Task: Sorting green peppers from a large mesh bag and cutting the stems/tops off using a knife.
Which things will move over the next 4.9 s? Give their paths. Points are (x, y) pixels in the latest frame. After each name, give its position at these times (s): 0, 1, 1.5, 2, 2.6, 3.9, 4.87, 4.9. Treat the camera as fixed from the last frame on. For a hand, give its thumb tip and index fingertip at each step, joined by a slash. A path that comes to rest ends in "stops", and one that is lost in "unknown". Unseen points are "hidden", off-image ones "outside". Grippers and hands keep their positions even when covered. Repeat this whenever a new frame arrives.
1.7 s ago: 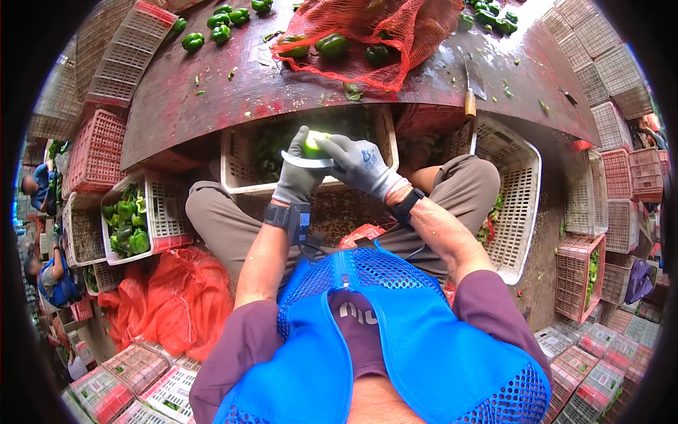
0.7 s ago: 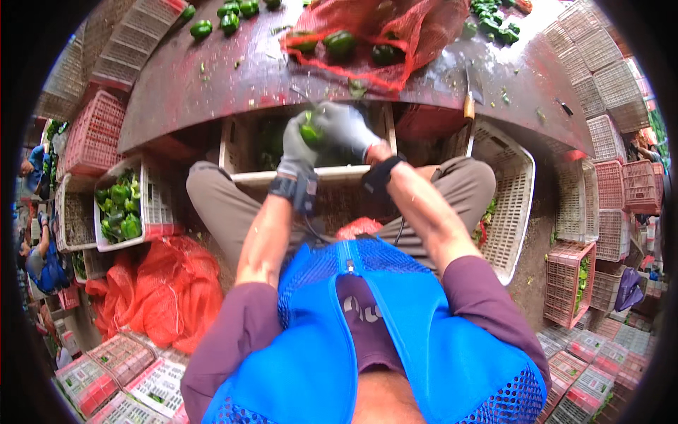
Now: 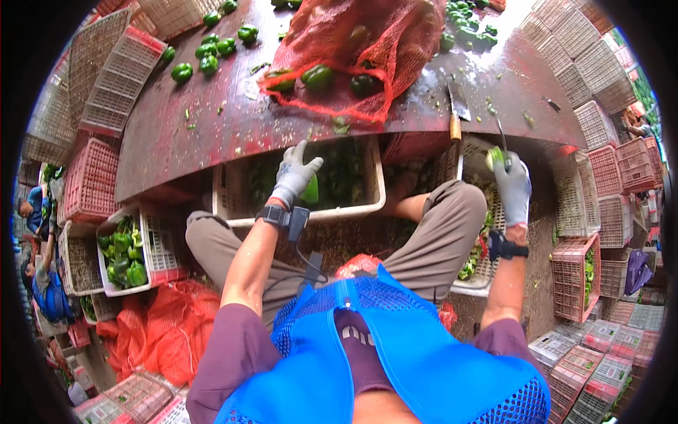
small curved knife: (502, 140) (391, 121) (352, 154) (338, 161) (346, 170) (303, 171) (508, 140) (507, 146)
green bell pepper: (318, 77) (320, 86) (344, 143) (330, 155) (299, 186) (313, 185) (314, 164) (314, 164)
left hand: (319, 158)/(303, 141) (312, 78)/(318, 79) (322, 138)/(343, 133) (306, 146)/(328, 141) (282, 170)/(295, 171) (297, 164)/(306, 162) (309, 146)/(296, 138) (309, 139)/(298, 132)
right hand: (497, 161)/(502, 157) (395, 143)/(400, 121) (370, 165)/(364, 129) (357, 170)/(346, 130) (354, 178)/(353, 168) (322, 183)/(316, 168) (492, 156)/(499, 152) (497, 164)/(504, 158)

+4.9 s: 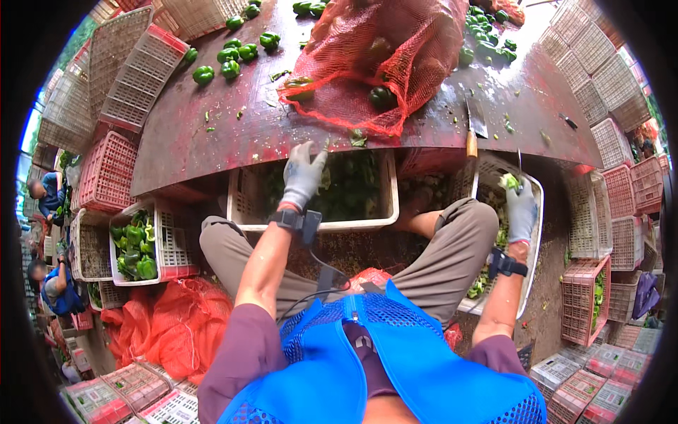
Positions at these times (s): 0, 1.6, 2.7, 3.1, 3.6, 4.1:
small curved knife: (519, 165) (325, 175) (299, 174) (346, 160) (336, 152) (348, 164)
green bell pepper: (299, 89) (312, 164) (312, 186) (306, 183) (321, 175) (311, 185)
left hand: (324, 153)/(313, 145) (291, 152)/(314, 148) (292, 178)/(310, 172) (291, 182)/(294, 164) (330, 183)/(316, 153) (310, 169)/(304, 159)
right hand: (508, 184)/(516, 178) (350, 183)/(334, 151) (326, 185)/(321, 154) (344, 184)/(346, 183) (325, 175)/(321, 171) (351, 191)/(352, 188)

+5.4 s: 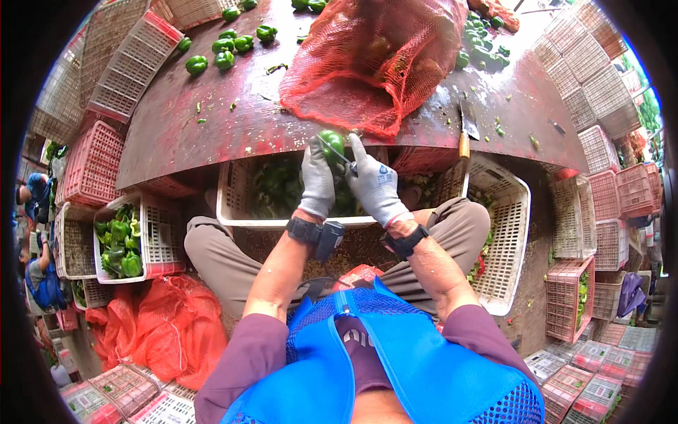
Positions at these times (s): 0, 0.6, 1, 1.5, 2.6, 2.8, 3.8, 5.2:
small curved knife: (337, 154) (330, 156) (326, 158) (320, 159) (506, 202) (504, 186) (414, 115) (342, 162)
red mesh bag of peppers: (376, 61) (376, 61) (376, 61) (376, 61) (376, 61) (376, 61) (383, 51) (411, 92)
green bell pepper: (331, 147) (324, 165) (322, 174) (321, 174) hidden hidden hidden hidden
cut green pepper piece: hidden (342, 152) (363, 120) (363, 120) hidden hidden hidden hidden
left hand: (311, 135)/(333, 143) (305, 154)/(323, 155) (301, 165)/(322, 159) (329, 173)/(328, 169) (364, 127)/(360, 118) (344, 135)/(343, 131) (362, 59)/(357, 55) (322, 151)/(339, 150)
right hand: (349, 168)/(355, 134) (335, 177)/(334, 149) (330, 177)/(334, 160) (328, 177)/(335, 175) (505, 213)/(511, 211) (501, 200)/(508, 194) (410, 130)/(412, 121) (359, 173)/(354, 139)

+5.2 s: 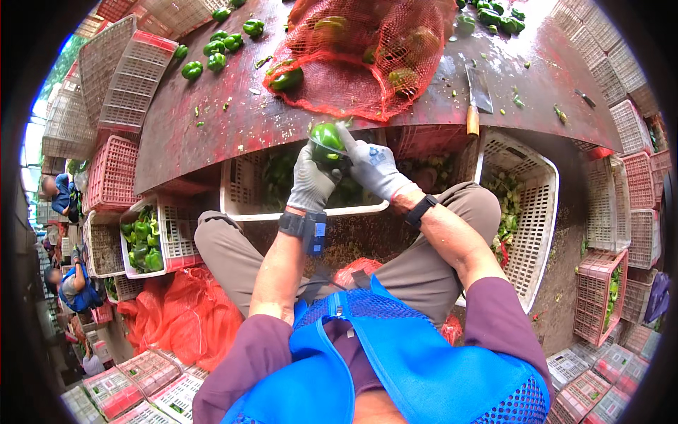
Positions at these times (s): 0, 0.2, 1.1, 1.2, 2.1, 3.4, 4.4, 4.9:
small curved knife: (332, 149) (336, 167) (328, 156) (342, 166) (348, 136) (349, 138) (338, 167) (337, 170)
green bell pepper: (326, 143) (322, 161) (323, 176) (337, 183) (336, 157) hidden hidden hidden
green bell pepper: (285, 76) (285, 76) (285, 76) (285, 76) (285, 76) (287, 63) (322, 161) (322, 167)
left hand: (310, 139)/(328, 137) (307, 157)/(324, 155) (323, 188)/(310, 156) (346, 196)/(328, 162) (345, 163)/(330, 141) (289, 71)/(277, 63) (305, 147)/(328, 150) (306, 157)/(325, 152)
right hand: (353, 159)/(341, 124) (346, 168)/(334, 133) (328, 170)/(332, 186) (339, 183)/(335, 198) (339, 159)/(343, 157) (362, 155)/(369, 147) (364, 175)/(349, 139) (362, 173)/(345, 142)

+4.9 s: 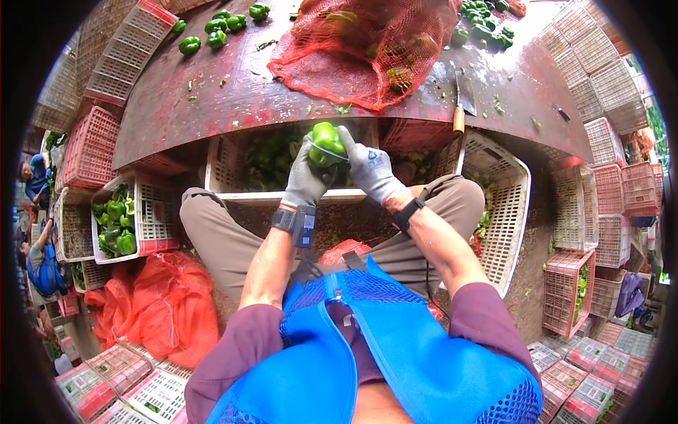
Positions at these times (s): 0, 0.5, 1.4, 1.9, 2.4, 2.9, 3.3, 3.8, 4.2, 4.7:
small curved knife: (332, 153) (322, 148) (331, 131) (334, 111) (341, 114) (317, 161) (354, 131) (483, 143) (434, 103) (404, 121)
green bell pepper: (326, 145) (322, 141) (313, 148) (323, 135) (323, 128) (311, 129) (312, 135) hidden hidden hidden
green bell pepper: (398, 78) (398, 78) (398, 78) (398, 78) (398, 78) (398, 78) (398, 78) (398, 78) (376, 86) (348, 97)
left hand: (304, 137)/(322, 135) (298, 135)/(317, 133) (307, 158)/(293, 130) (330, 143)/(308, 119) (322, 135)/(306, 110) (309, 136)/(308, 119) (303, 128)/(313, 123) (331, 119)/(327, 110) (401, 85)/(395, 77) (333, 78)/(348, 91)
right hand: (355, 158)/(343, 127) (333, 155)/(339, 119) (325, 141)/(322, 152) (319, 137)/(331, 110) (319, 139)/(335, 113) (315, 161)/(314, 129) (331, 157)/(339, 121) (479, 161)/(487, 149) (421, 114)/(424, 109) (395, 120)/(408, 100)

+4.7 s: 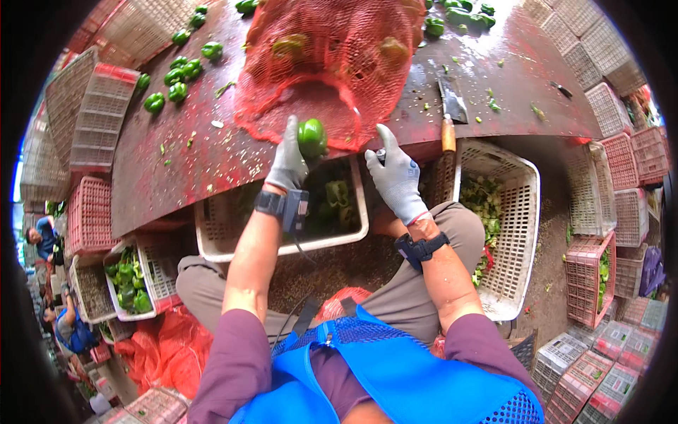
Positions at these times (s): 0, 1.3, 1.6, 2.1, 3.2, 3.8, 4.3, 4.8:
small curved knife: (379, 154) (316, 200) (303, 182) (323, 164) (334, 163) (464, 120) (415, 134) (345, 158)
green bell pepper: (310, 139) (283, 226) (288, 226) (311, 216) (305, 218) hidden hidden hidden
left hand: (292, 117)/(314, 124) (260, 194)/(283, 193) (284, 197)/(276, 179) (310, 194)/(304, 173) (292, 188)/(306, 183) (308, 148)/(303, 145) (340, 75)/(332, 63) (274, 132)/(301, 136)
right hand: (368, 154)/(380, 127) (322, 214)/(326, 206) (301, 192)/(301, 206) (309, 190)/(310, 164) (323, 201)/(317, 166) (456, 149)/(471, 147) (413, 153)/(423, 139) (354, 173)/(356, 140)

